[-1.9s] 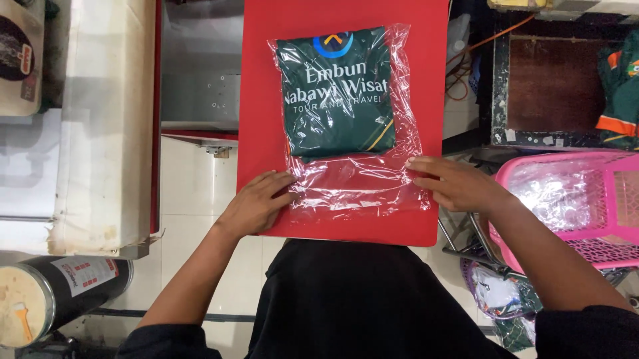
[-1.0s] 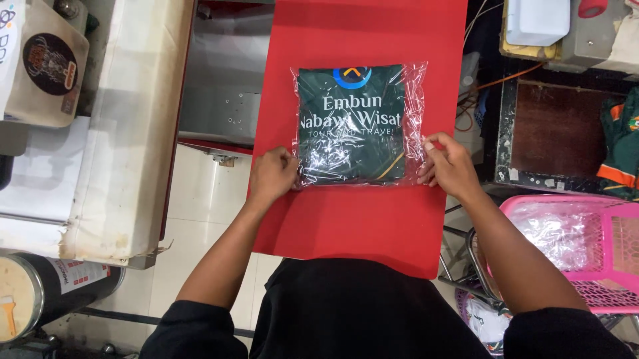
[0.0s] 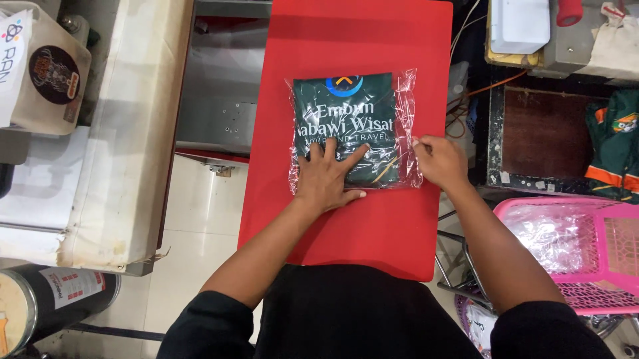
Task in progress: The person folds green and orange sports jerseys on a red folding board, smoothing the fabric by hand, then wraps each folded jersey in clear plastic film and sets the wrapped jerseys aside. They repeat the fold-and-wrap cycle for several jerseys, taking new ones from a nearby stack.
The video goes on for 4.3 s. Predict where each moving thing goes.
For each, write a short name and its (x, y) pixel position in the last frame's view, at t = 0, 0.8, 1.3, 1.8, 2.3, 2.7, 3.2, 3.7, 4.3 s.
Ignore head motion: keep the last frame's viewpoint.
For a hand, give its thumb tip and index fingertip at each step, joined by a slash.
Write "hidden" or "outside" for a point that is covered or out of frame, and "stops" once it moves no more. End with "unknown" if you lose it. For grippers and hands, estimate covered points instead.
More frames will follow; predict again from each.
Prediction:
green jersey in clear plastic bag: (347, 132) (369, 136) (380, 216) (406, 240) outside (560, 336) stops
green and orange jersey: hidden hidden hidden hidden outside outside outside outside (569, 312)
left hand: (361, 196)/(366, 146) (340, 155)/(348, 132) (366, 189)/(344, 165) (388, 221)/(381, 207) (534, 344)/(527, 312) (431, 322)/(421, 306) (411, 327)/(403, 317) (533, 246)/(536, 247) (498, 236)/(527, 241)
right hand: (415, 144)/(417, 148) (439, 160)/(446, 147) (399, 227)/(407, 215) (449, 265)/(449, 247) outside outside outside outside (610, 281)/(626, 233)

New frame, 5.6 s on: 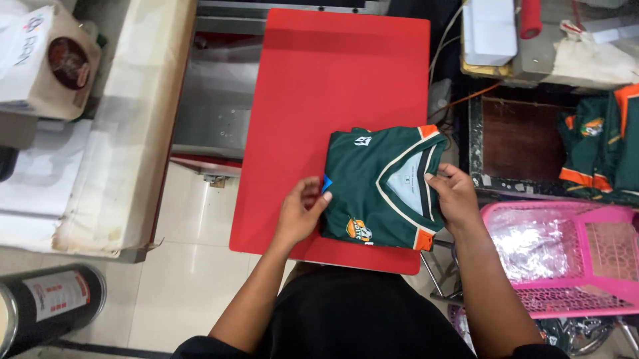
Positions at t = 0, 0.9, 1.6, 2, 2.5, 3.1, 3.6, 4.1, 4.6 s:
green and orange jersey: (381, 187) (290, 184) (329, 193) (328, 190) (337, 193) (328, 195) (335, 164) stops
left hand: (325, 196)/(318, 183) (252, 175)/(273, 160) (258, 189)/(244, 160) (306, 208)/(299, 199) (439, 293)/(459, 252) (278, 178)/(271, 162) (287, 65)/(279, 32) (264, 178)/(259, 164) (213, 230)/(220, 227)
right hand: (427, 175)/(426, 167) (257, 180)/(264, 152) (428, 202)/(436, 188) (377, 185)/(354, 162) (448, 214)/(442, 210) (416, 214)/(417, 195) (449, 109)/(459, 98) (424, 220)/(424, 194) (445, 250)/(450, 246)

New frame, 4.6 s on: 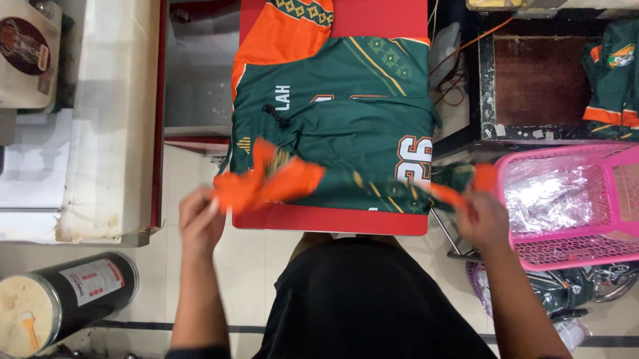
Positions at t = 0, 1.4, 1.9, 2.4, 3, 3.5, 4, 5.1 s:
green and orange jersey: (334, 125) (332, 121) (332, 124) (329, 112) (334, 118) (332, 122) (336, 130) (331, 162)
left hand: (215, 202)/(223, 198) (239, 122)/(225, 98) (236, 142)/(232, 138) (210, 134)/(259, 131) (255, 160)/(241, 124) (247, 162)/(234, 135) (272, 26)/(253, 2) (226, 155)/(228, 147)
right hand: (459, 203)/(464, 199) (459, 166)/(463, 145) (391, 108)/(388, 99) (258, 99)/(264, 92) (312, 151)/(291, 136) (353, 159)/(353, 151) (430, 75)/(429, 40) (438, 175)/(440, 168)

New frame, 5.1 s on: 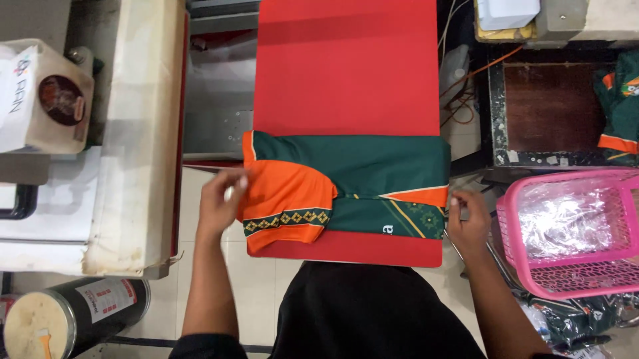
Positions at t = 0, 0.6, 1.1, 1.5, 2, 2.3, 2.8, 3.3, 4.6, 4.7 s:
green and orange jersey: (344, 187) (345, 183) (343, 184) (342, 181) (342, 185) (334, 187) (353, 189) (345, 182) (349, 186) (364, 192)
left hand: (244, 182)/(246, 173) (233, 141)/(233, 135) (245, 241)/(263, 224) (237, 187)/(234, 174) (292, 180)/(272, 147) (395, 221)/(401, 179) (434, 229)/(438, 187) (397, 172)/(380, 151) (443, 229)/(462, 202) (449, 238)/(469, 213)
right hand: (451, 201)/(453, 194) (408, 197)/(408, 173) (336, 228)/(320, 214) (325, 180)/(327, 172) (428, 210)/(438, 184) (442, 190)/(421, 188) (485, 183)/(474, 177) (405, 190)/(402, 164) (498, 183)/(480, 160) (508, 183)/(488, 154)

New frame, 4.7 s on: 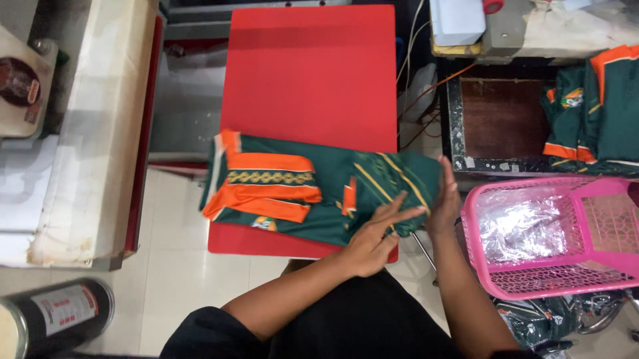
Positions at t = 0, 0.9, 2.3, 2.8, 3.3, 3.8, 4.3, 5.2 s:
green and orange jersey: (324, 189) (295, 186) (327, 149) stops
clear plastic bag: hidden hidden (523, 226) (523, 226) (523, 226) (523, 226) (524, 228) (603, 267)
left hand: (401, 233)/(419, 208) (261, 206)/(223, 193) (331, 146)/(320, 117) (343, 192)/(319, 159) (461, 273)/(451, 242) (449, 332)/(438, 312) (465, 310)/(453, 291) (599, 304)/(587, 263)
right hand: (458, 183)/(443, 158) (270, 142)/(274, 116) (335, 132)/(354, 105) (374, 179)/(380, 153) (492, 252)/(501, 233) (492, 242)/(493, 214) (505, 216)/(506, 215) outside

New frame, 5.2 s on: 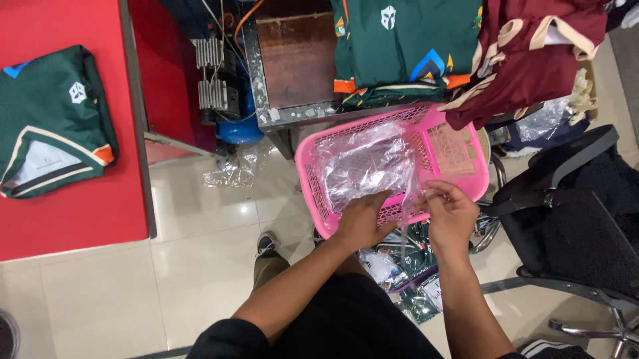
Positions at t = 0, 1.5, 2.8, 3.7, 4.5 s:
green and orange jersey: (52, 122) (52, 122) (52, 122) (49, 114) (165, 157)
clear plastic bag: (397, 189) (107, 176) (58, 88) (17, 88) outside
left hand: (398, 225)/(389, 188) outside outside (66, 152)/(66, 141) outside
right hand: (429, 191)/(428, 183) (283, 140)/(271, 98) (189, 155)/(196, 145) (144, 117)/(159, 99) (226, 174)/(232, 160)

